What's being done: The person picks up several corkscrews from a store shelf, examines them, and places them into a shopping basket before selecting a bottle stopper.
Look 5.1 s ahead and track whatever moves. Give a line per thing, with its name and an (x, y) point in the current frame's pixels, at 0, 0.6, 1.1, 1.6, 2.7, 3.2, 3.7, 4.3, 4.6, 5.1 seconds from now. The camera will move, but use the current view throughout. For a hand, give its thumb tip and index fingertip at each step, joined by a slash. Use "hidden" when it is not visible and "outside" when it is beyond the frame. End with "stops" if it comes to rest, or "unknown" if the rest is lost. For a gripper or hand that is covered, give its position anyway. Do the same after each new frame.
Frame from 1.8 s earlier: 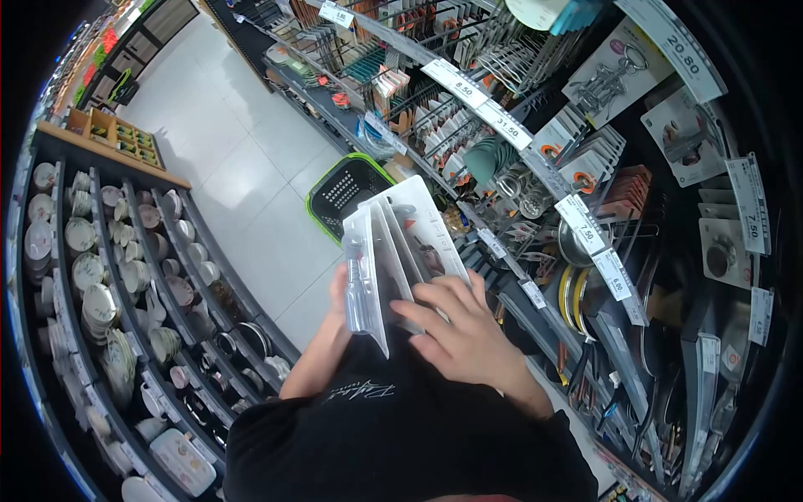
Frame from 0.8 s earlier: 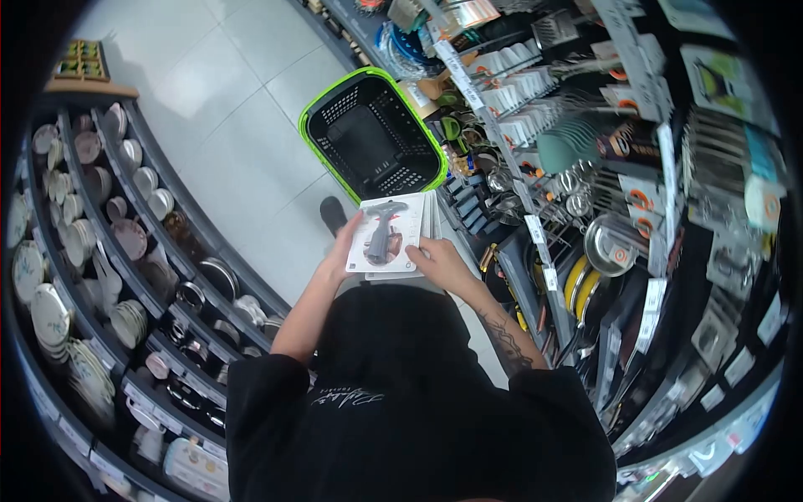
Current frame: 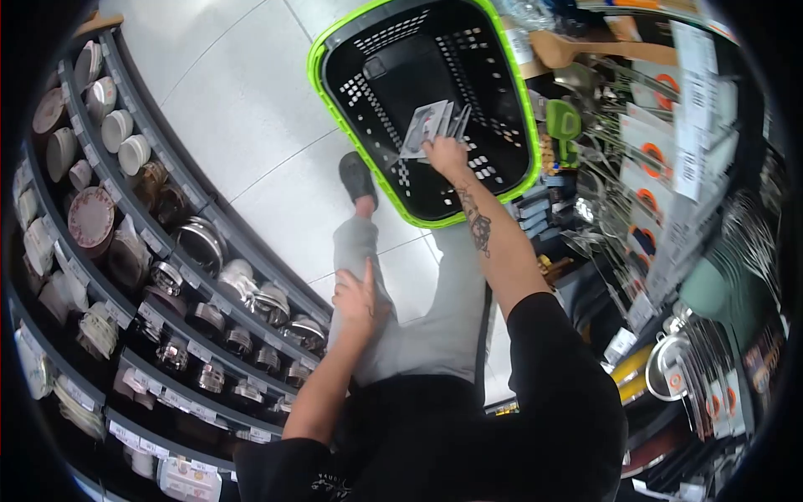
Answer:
stack of packaged corkscrews: (434, 129) (419, 111) stops
left hand: (384, 310)/(366, 259) (373, 310)/(359, 268) (348, 270)/(346, 254) outside unknown
right hand: (427, 143)/(436, 149) (436, 260)/(439, 258) (499, 391)/(499, 380) outside unknown

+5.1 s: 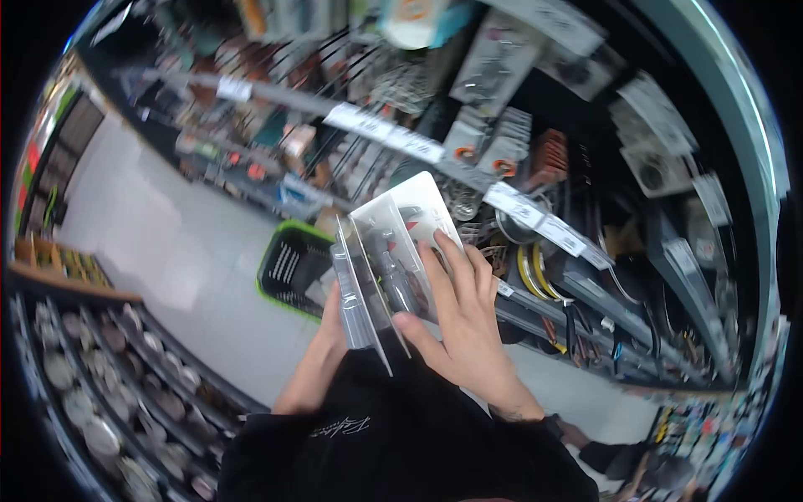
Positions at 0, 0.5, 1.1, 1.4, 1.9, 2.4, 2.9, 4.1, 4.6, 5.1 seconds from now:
stack of packaged corkscrews: (391, 266) (315, 301) (334, 299) (333, 302) (329, 322) (315, 341) (312, 307) (335, 285) stops
left hand: (342, 265)/(382, 254) (261, 296)/(295, 277) (286, 302)/(311, 290) (290, 304)/(307, 291) (295, 320)/(305, 313) (289, 337)/(306, 337) (311, 338)/(317, 339) (330, 372)/(326, 367) (353, 313)/(358, 311) (563, 81)/(556, 76)
right hand: (402, 320)/(432, 253) (334, 334)/(299, 316) (328, 359)/(311, 308) (334, 347)/(316, 329) (309, 362)/(322, 341) (299, 345)/(306, 339) (311, 297)/(318, 296) (367, 332)/(369, 333) (382, 342)/(385, 340) (446, 307)/(441, 297)

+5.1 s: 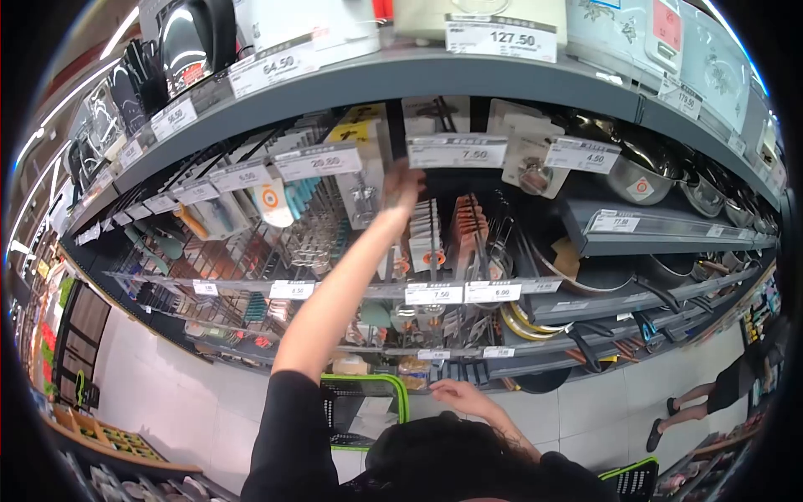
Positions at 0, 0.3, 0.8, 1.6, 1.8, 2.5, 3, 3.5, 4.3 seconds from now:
small stack of packaged corkscrews: (431, 131) (433, 131) (448, 134) (448, 209) (454, 237) (354, 406) (310, 460) (329, 459) (316, 441)
left hand: (415, 166)/(414, 162) (407, 129)/(402, 128) (412, 135)/(412, 135) (405, 199)/(411, 193) (403, 215)/(419, 205) (337, 415)/(349, 396) (320, 468)/(325, 455) (328, 463)/(334, 456) (298, 442)/(318, 436)
right hand: (438, 396)/(432, 390) (472, 399)/(466, 392) (476, 399)/(472, 391) (445, 407)/(439, 397) (438, 411)/(431, 401) (396, 413)/(387, 393) (326, 459)/(323, 441) (335, 459)/(335, 451) (335, 442)/(334, 435)

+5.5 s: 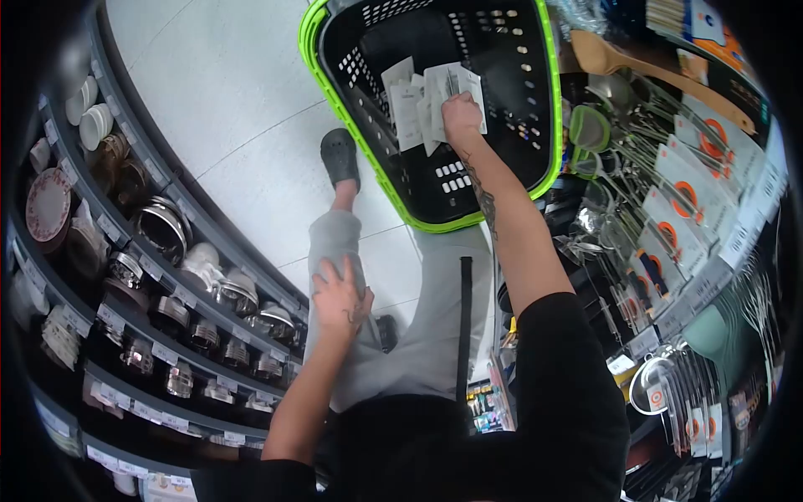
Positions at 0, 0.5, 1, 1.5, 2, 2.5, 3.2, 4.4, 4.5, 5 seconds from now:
small stack of packaged corkscrews: (454, 98) (452, 89) (458, 92) (457, 105) (485, 136) outside outside outside outside outside
packaged grey corkscrew: hidden hidden hidden hidden (474, 214) outside outside outside outside outside
packaged grey corkscrew: hidden hidden hidden hidden hidden (475, 496) outside outside outside outside
packaged grey corkscrew: hidden hidden hidden hidden (537, 125) (613, 481) outside outside outside (544, 493)
left hand: (365, 293)/(343, 258) (367, 287)/(348, 252) (363, 283)/(347, 248) (364, 284)/(346, 251) (350, 275)/(333, 252) outside/(523, 495) outside outside outside outside
right hand: (451, 113)/(460, 104) (415, 124)/(448, 98) (449, 107)/(472, 104) (454, 121)/(471, 113) (504, 227)/(512, 199) outside/(534, 468) outside/(535, 493) outside outside outside

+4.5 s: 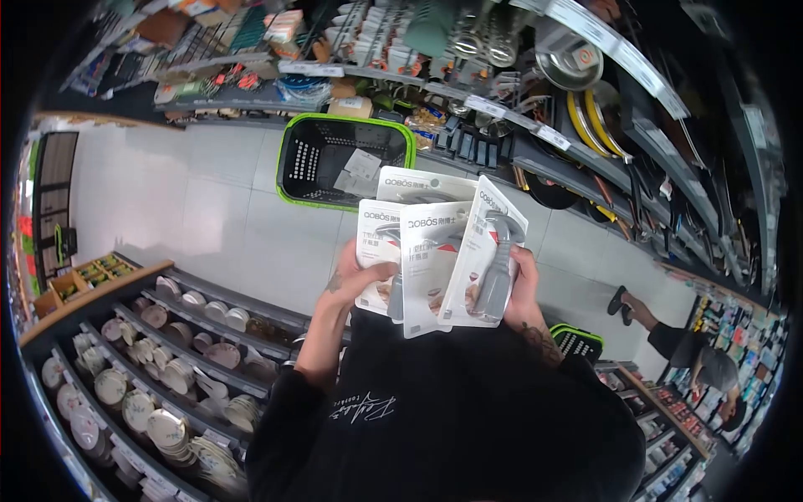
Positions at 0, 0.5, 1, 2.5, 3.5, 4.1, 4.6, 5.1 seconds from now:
small stack of packaged corkscrews: (380, 257) (489, 253) (484, 245) (461, 161) (464, 165) (474, 167) (479, 173) (461, 185)
packaged grey corkscrew: (489, 255) (565, 269) (577, 244) hidden hidden hidden hidden hidden
packaged grey corkscrew: (434, 264) (518, 263) (514, 280) (480, 169) (485, 173) (491, 170) (504, 170) (578, 131)
packaged grey corkscrew: (424, 187) (529, 202) (506, 188) (504, 112) (508, 120) (511, 114) (510, 102) (500, 101)
left hand: (390, 267)/(391, 236) (501, 276)/(494, 236) (498, 254)/(484, 227) (441, 170)/(436, 132) (439, 175)/(441, 137) (447, 179)/(446, 141) (453, 176)/(452, 140) (442, 163)/(447, 139)
right hand: (512, 247)/(484, 237) (590, 265)/(581, 252) (601, 244)/(588, 236) unknown

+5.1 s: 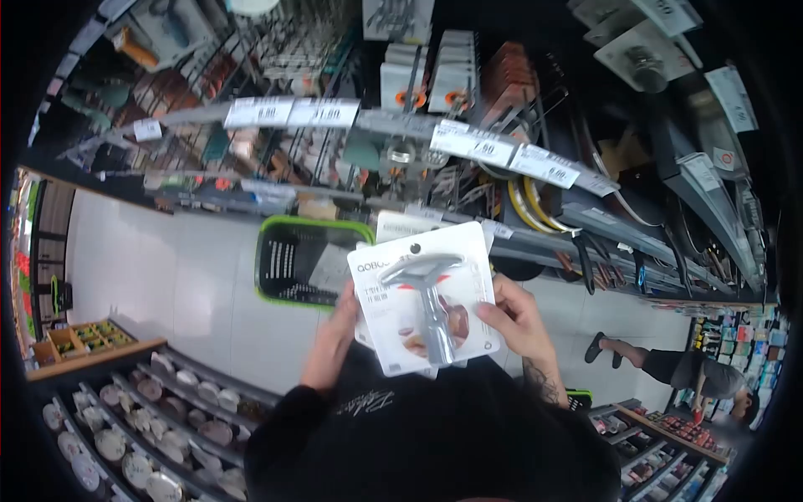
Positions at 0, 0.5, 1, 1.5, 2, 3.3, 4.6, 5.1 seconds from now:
small stack of packaged corkscrews: (383, 314) (395, 311) (389, 306) (393, 303) (394, 303) (398, 307) (390, 302) (392, 301)
packaged grey corkscrew: (428, 301) (609, 89) (655, 33) (646, 27) outside outside outside hidden
packaged grey corkscrew: (414, 228) (425, 251) (420, 249) (426, 245) (426, 245) (478, 209) (578, 32) outside
right hand: (479, 306)/(479, 305) (602, 142)/(585, 135) (635, 93)/(616, 82) (629, 90)/(615, 80) (570, 26)/(570, 19) (513, 266)/(505, 259) (612, 109)/(589, 104) (583, 45)/(562, 44)

